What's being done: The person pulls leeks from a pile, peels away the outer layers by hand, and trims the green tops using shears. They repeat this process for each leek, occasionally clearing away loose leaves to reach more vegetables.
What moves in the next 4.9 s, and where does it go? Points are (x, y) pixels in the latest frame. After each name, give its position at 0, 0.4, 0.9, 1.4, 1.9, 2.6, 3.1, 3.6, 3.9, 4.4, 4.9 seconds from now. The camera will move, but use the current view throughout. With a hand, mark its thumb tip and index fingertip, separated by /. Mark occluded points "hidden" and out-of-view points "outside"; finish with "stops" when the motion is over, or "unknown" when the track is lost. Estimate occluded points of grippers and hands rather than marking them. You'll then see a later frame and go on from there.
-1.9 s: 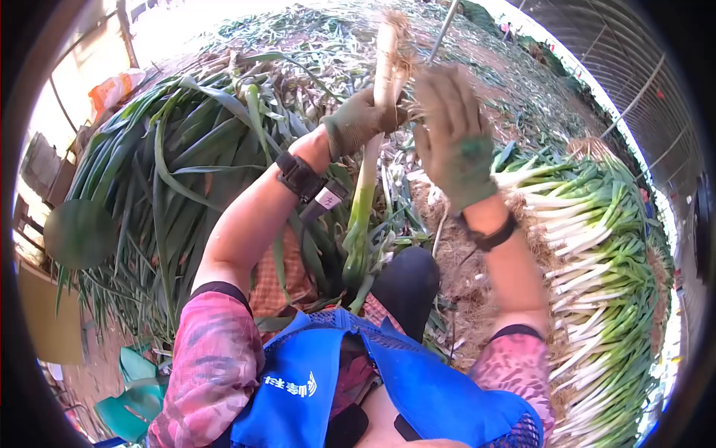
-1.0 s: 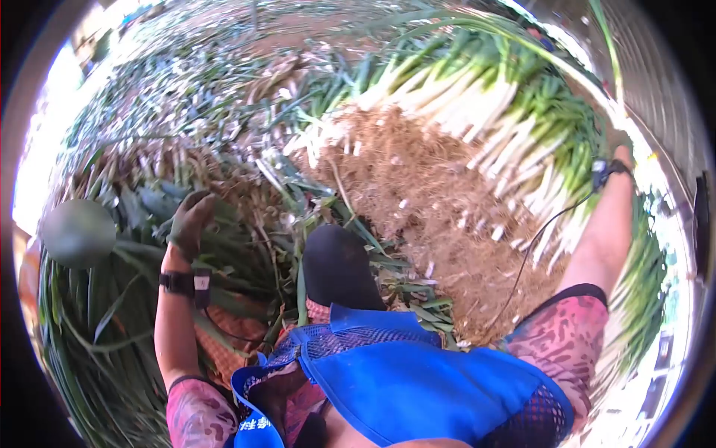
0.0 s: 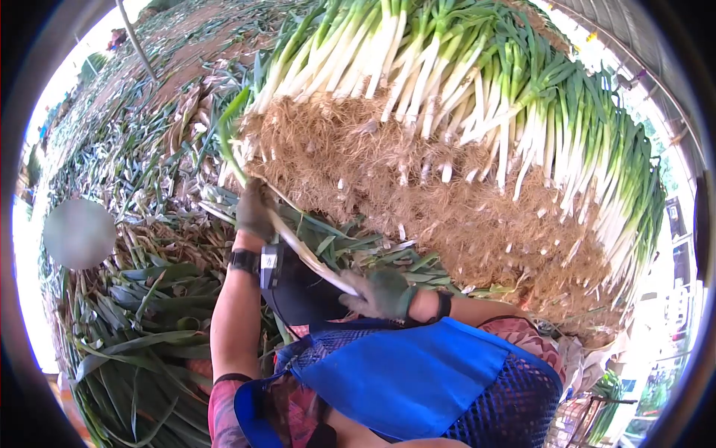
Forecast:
single long leek: (274, 221) (254, 131) (517, 94) (468, 103) (248, 208) (181, 261) (140, 249) (143, 258) (144, 250) (161, 249) (209, 234)
left hand: (252, 177)/(263, 183) (261, 101)/(252, 99) (307, 139)/(295, 128) (264, 197)/(269, 194) (144, 167)/(174, 140) (108, 242)/(131, 220) (72, 290)/(82, 282) (126, 247)/(136, 237) (128, 240)/(142, 231) (127, 249)/(138, 244) (215, 230)/(218, 222)
right hand: (343, 303)/(341, 275) (287, 215)/(291, 163) (514, 73)/(521, 76) (471, 88)/(460, 89) (286, 257)/(274, 248) (212, 169)/(195, 179) (305, 224)/(306, 202) (205, 253)/(197, 243) (210, 234)/(199, 225) (275, 258)/(265, 208) (269, 231)/(271, 228)

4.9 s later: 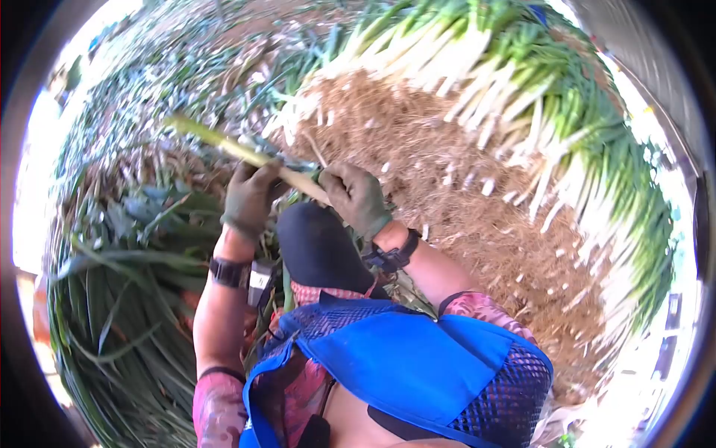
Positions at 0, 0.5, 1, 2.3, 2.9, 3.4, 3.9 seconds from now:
single long leek: (263, 164) (317, 103) hidden hidden hidden hidden hidden
small bunch of leeks with roots: hidden hidden hidden (259, 162) (193, 153) (150, 219) (170, 221)
left hand: (270, 162)/(274, 157) (317, 124)/(321, 117) (246, 191)/(249, 195) (249, 170)/(252, 170) (205, 154)/(207, 151) (147, 215)/(152, 199) (171, 205)/(162, 190)
right hand: (326, 179)/(327, 177) (357, 198)/(361, 171) (423, 100)/(425, 89) (279, 155)/(277, 159) (220, 29)/(217, 36) (183, 38)/(182, 41) (145, 88)/(134, 99)

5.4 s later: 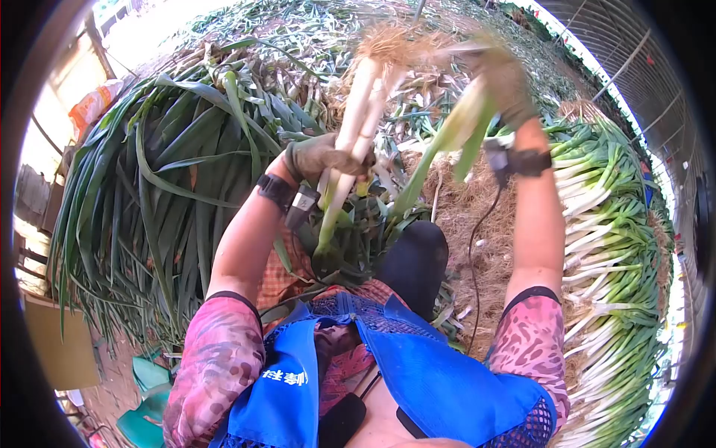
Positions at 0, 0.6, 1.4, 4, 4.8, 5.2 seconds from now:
small bunch of leeks with roots: (345, 162) (357, 173) (348, 169) hidden (615, 260) hidden
left hand: (355, 168)/(370, 160) (356, 189)/(385, 182) (366, 161)/(373, 158) unknown
right hand: (465, 69)/(458, 61) (407, 145)/(388, 129) (598, 45)/(583, 38) unknown

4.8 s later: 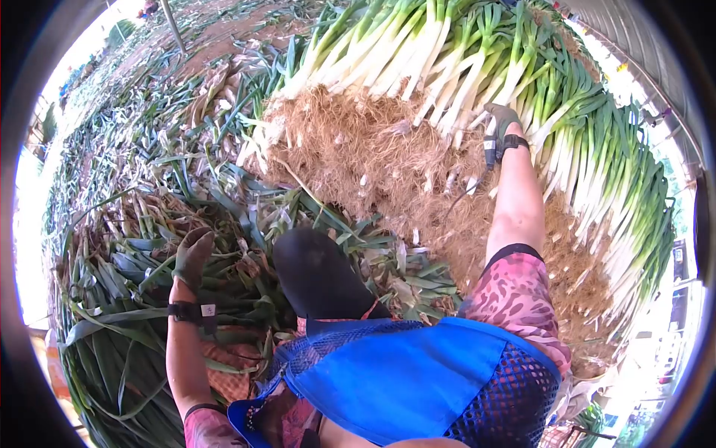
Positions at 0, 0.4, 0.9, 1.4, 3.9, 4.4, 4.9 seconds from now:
heap of loose leek leaves: (296, 218) (296, 218) (296, 218) (255, 213) hidden hidden hidden
clump of loose leek leaves: hidden hidden hidden hidden (285, 238) (298, 243) (207, 197)
left hand: (207, 234)/(210, 229) (231, 244)/(234, 244) (263, 277)/(254, 266) (263, 247)/(276, 253) (264, 238)/(252, 237) (288, 257)/(272, 259) (239, 246)/(241, 252)
right hand: (485, 105)/(483, 109) (380, 143)/(379, 130) (317, 226)/(332, 215) (279, 229)/(280, 232) (279, 224)/(284, 200) (323, 242)/(329, 237) (217, 191)/(219, 186)

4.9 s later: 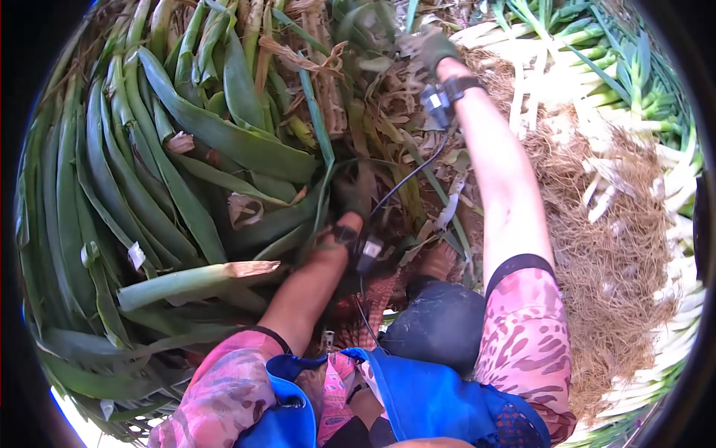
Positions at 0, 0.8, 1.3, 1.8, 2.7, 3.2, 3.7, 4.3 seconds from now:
handful of leaf scraps: hidden (389, 213) (410, 151) hidden hidden hidden hidden hidden
left hand: (365, 164)/(358, 164) (382, 201)/(403, 211) (401, 153)/(414, 168) unknown
right hand: (405, 50)/(413, 41) (393, 224)/(386, 203) (412, 171)/(408, 173) unknown

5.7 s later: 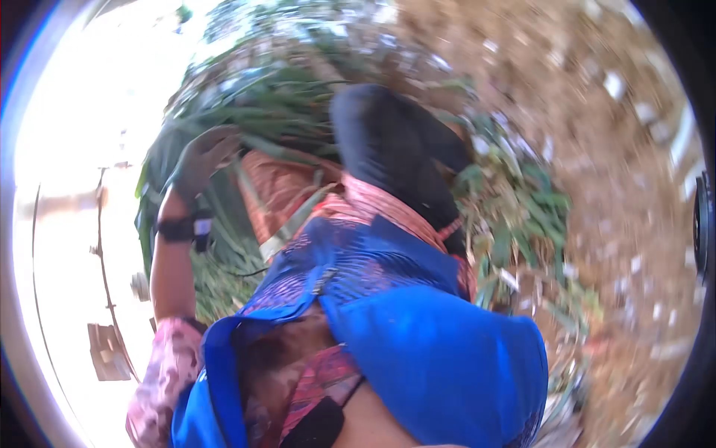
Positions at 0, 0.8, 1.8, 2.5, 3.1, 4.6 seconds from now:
cutting tool with tan loop: hidden hidden hidden (412, 58) (247, 103) (170, 22)
left hand: (231, 139)/(237, 132) (253, 168)/(257, 162) (263, 156)/(267, 151) (305, 130)/(316, 97) (218, 101)/(229, 85) (159, 16)/(165, 11)
right hand: (464, 214)/(461, 226) (457, 208)/(462, 216) (478, 221)/(484, 224) (403, 62)/(414, 63) (252, 95)/(255, 89) (213, 30)/(229, 32)

